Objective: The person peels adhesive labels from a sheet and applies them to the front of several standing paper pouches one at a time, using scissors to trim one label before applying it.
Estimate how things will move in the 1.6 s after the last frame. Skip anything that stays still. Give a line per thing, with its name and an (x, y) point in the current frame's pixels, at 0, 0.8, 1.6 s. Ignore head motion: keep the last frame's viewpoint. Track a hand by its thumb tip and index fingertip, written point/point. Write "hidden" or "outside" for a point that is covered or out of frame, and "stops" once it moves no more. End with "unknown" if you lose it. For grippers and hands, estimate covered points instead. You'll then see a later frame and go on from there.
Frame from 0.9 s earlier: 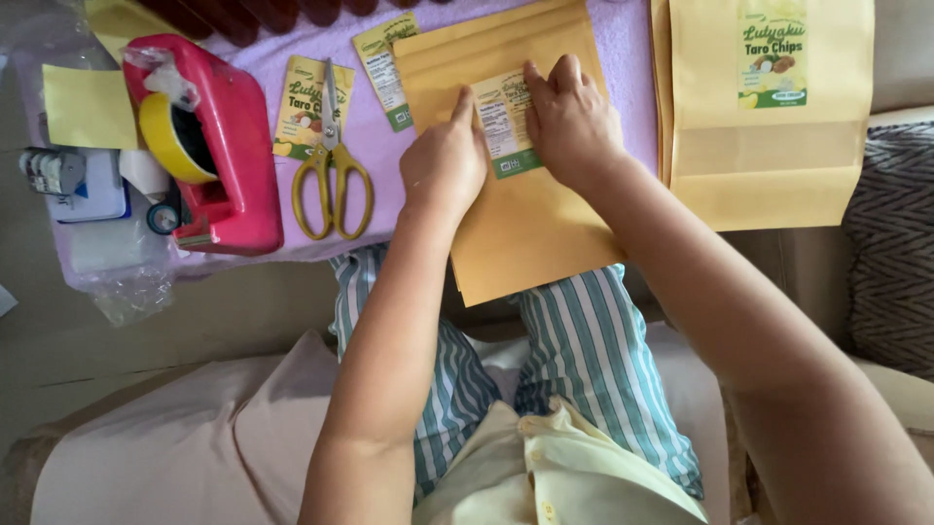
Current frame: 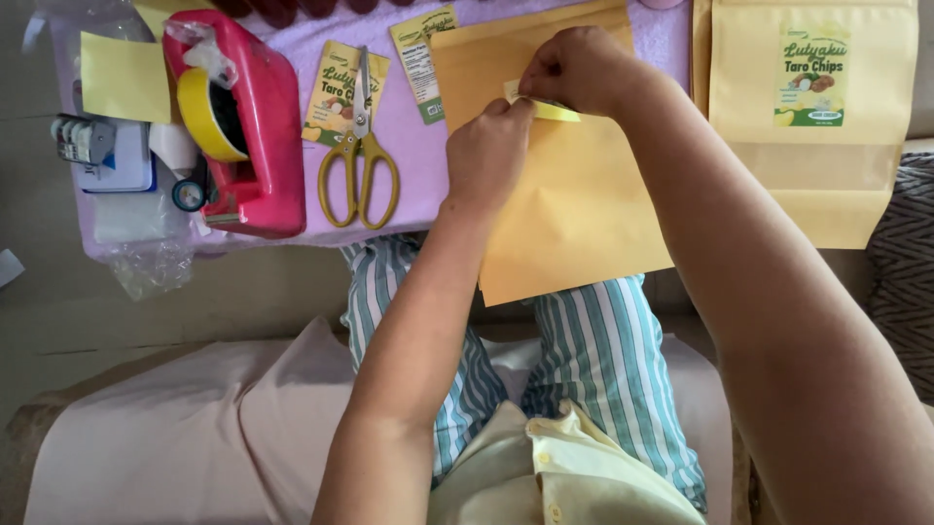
green and yellow nutrition label: (537, 99) (531, 136) (518, 183)
yellow label backing paper: (550, 111) (167, 98) (54, 173)
left hand: (519, 125)/(521, 120) (210, 111)/(182, 89) (345, 245)/(345, 219)
right hand: (535, 89)/(530, 96) (510, 150)/(506, 92) outside

